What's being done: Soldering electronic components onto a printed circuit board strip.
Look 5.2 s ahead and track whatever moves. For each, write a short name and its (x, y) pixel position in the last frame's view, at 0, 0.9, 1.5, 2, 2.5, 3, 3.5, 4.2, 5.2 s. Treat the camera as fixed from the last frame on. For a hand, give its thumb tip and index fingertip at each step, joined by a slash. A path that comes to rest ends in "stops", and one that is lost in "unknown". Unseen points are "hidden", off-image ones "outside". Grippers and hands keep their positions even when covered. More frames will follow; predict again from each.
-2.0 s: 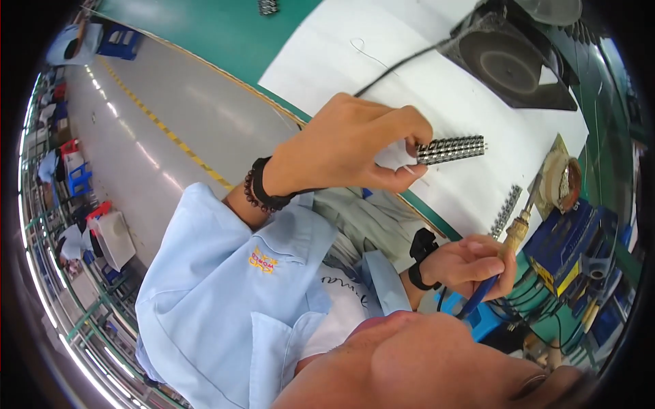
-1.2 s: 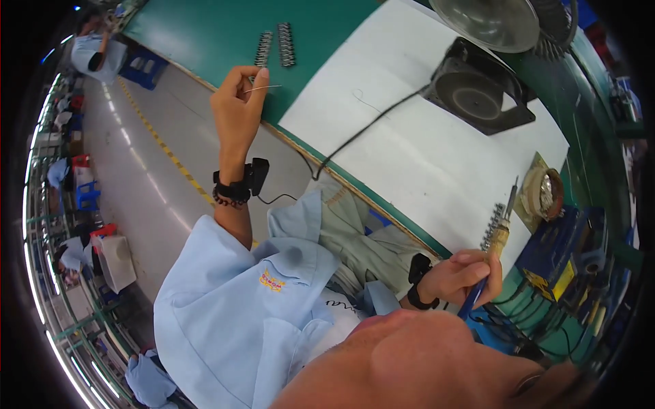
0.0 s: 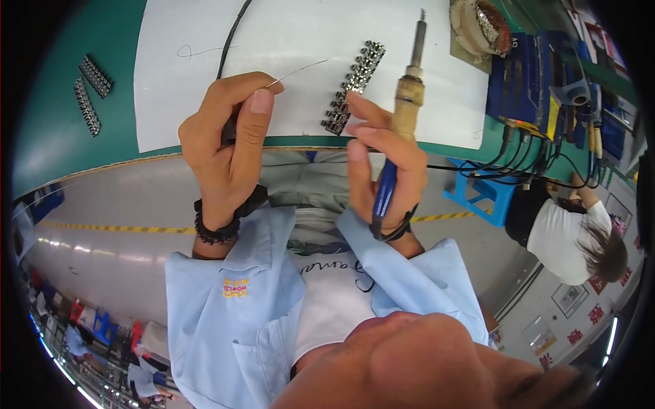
soldering iron with blue handle: (405, 112) (418, 136) (439, 133) (484, 115) hidden hidden hidden hidden (451, 119)
thin solder wire: (280, 79) (363, 170) (335, 150) (285, 78) (301, 100) (302, 106) (302, 101) stops
circuit board strip with metal components: (354, 87) (333, 92) stops
left hand: (263, 89)/(269, 92) (354, 175)/(350, 165) (303, 150)/(300, 140) (280, 82)/(255, 90) (297, 107)/(278, 105) (302, 112)/(281, 113) (299, 107)/(280, 108) stops
right hand: (350, 135)/(366, 127) (349, 170)/(372, 154) (392, 160)/(401, 150) (477, 156)/(490, 110) unknown

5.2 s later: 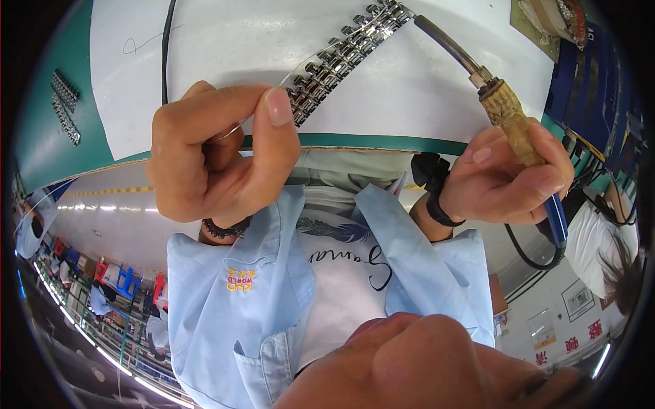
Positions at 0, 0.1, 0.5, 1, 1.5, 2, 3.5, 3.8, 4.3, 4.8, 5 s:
soldering iron with blue handle: (511, 120) (509, 115) (503, 107) (498, 105) (496, 133) (483, 117) (484, 119) (482, 115) (475, 116) (494, 132) (494, 129)
right hand: (561, 187)/(537, 117) (563, 181)/(535, 112) (557, 167)/(528, 104) (554, 164)/(524, 103) (537, 222)/(524, 132) (513, 212)/(510, 114) (527, 211)/(511, 109) (526, 206)/(508, 106) (524, 199)/(499, 110) (534, 228)/(525, 133) (536, 229)/(529, 133)

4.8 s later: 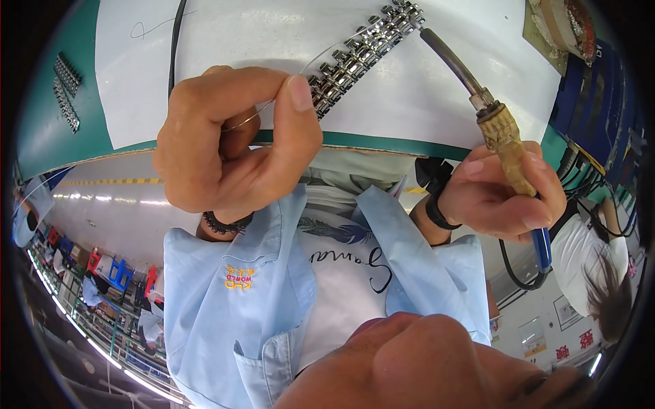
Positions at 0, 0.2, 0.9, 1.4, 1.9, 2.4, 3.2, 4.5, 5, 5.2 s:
soldering iron with blue handle: (505, 141) (505, 139) (531, 113) (509, 116) (507, 131) (488, 108) (507, 118) (519, 116) (541, 116) (554, 116)
thin solder wire: (306, 69) (306, 67) (368, 24) (356, 34) (380, 35) (396, 47) (388, 43) (290, 10) (345, 48) (422, 84)
circuit board strip with metal components: (357, 57) (357, 57) (353, 50) (327, 50) (341, 50) (337, 55) (336, 58) (326, 45) (360, 44) (387, 46)
left hand: (299, 76)/(265, 83) (299, 74)/(266, 82) outside/(349, 5) (343, 10)/(328, 10) (373, 8)/(361, 10) (375, 6)/(361, 8) (374, 5)/(359, 14) (269, 12)/(252, 18) (344, 72)/(323, 42) (372, 67)/(360, 45)
right hand: (539, 235)/(534, 145) (540, 236)/(537, 145) (543, 185)/(539, 108) (527, 211)/(521, 128) (524, 231)/(517, 138) (542, 188)/(514, 90) (547, 200)/(528, 110) (548, 197)/(542, 122) (535, 192)/(557, 136) (534, 182)/(556, 127)

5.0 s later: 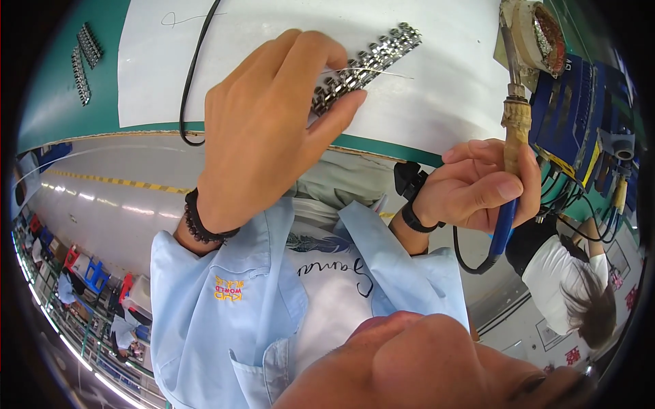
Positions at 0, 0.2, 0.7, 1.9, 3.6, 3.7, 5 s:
soldering iron with blue handle: (516, 131) (526, 130) (499, 115) (536, 132) (478, 146) (478, 146) (488, 143)
thin solder wire: (353, 70) (415, 104) (413, 135) (356, 70) (364, 63) (365, 63) (372, 62)
circuit board strip with metal components: (366, 67) (390, 70) (397, 69) stops
left hand: (349, 91)/(336, 62) (375, 88)/(368, 67) (392, 141)/(389, 130) (335, 76)/(318, 80) (353, 69)/(334, 77) stops
right hand: (511, 194)/(531, 149) (510, 186)/(529, 140) (411, 134)/(439, 127) (500, 171)/(519, 127) (498, 223)/(496, 149) (500, 223)/(497, 149) (525, 206)/(510, 146)

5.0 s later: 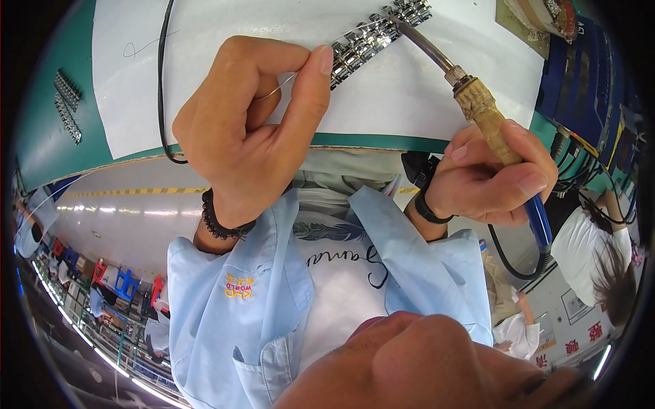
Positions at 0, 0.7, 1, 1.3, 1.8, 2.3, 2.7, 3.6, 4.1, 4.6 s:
soldering iron with blue handle: (487, 117) (479, 132) (475, 128) (473, 124) (486, 138) (474, 131) (469, 127) (492, 146) (473, 149) (465, 137)
thin solder wire: (334, 42) (330, 50) (331, 48) (336, 44) (334, 45) (333, 45) (336, 42) (285, 50) (305, 74) (312, 70)
left hand: (318, 54)/(297, 68) (317, 59)/(295, 77) (320, 58)/(298, 75) (324, 55)/(307, 68) (323, 57)/(305, 70) (321, 57)/(303, 71) (326, 54)/(309, 64) (266, 71)/(250, 70) (293, 88)/(276, 92) (300, 78)/(285, 85)
right hand: (535, 192)/(516, 118) (519, 228)/(506, 135) (517, 221)/(495, 126) (516, 216)/(491, 121) (524, 233)/(508, 141) (517, 227)/(499, 128) (516, 223)/(493, 125) (509, 243)/(516, 161) (507, 257)/(498, 157) (499, 246)/(495, 138)

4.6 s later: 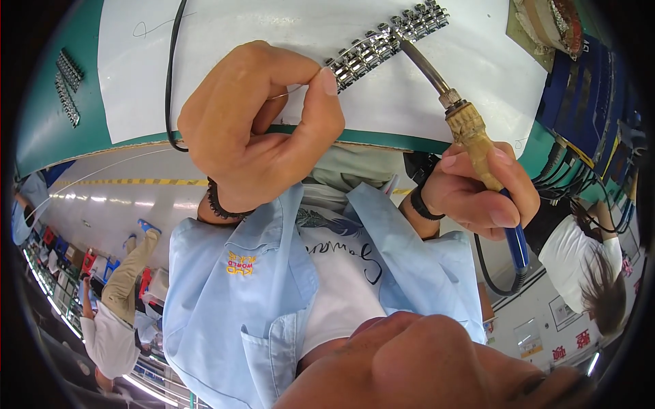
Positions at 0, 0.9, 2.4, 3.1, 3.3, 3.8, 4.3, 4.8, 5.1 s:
soldering iron with blue handle: (474, 139) (482, 149) (475, 136) (475, 136) (473, 135) (494, 149) (488, 158) (468, 150) (463, 146)
thin solder wire: (335, 63) (338, 60) (342, 55) (345, 58) (353, 55) (343, 53) (346, 62) (351, 60) (351, 57)
left hand: (321, 70)/(307, 76) (320, 76)/(313, 77) (327, 64)/(320, 69) (332, 67)/(326, 69) (336, 64)/(331, 67) (329, 62)/(318, 64) (333, 68)/(326, 71) (336, 66)/(330, 69) (335, 63)/(331, 66)
right hand: (501, 241)/(501, 142) (498, 240)/(511, 159) (513, 239)/(504, 142) (505, 243)/(504, 148) (515, 233)/(501, 137) (515, 253)/(518, 170) (502, 240)/(519, 166) (483, 241)/(490, 157) (470, 235)/(488, 152)

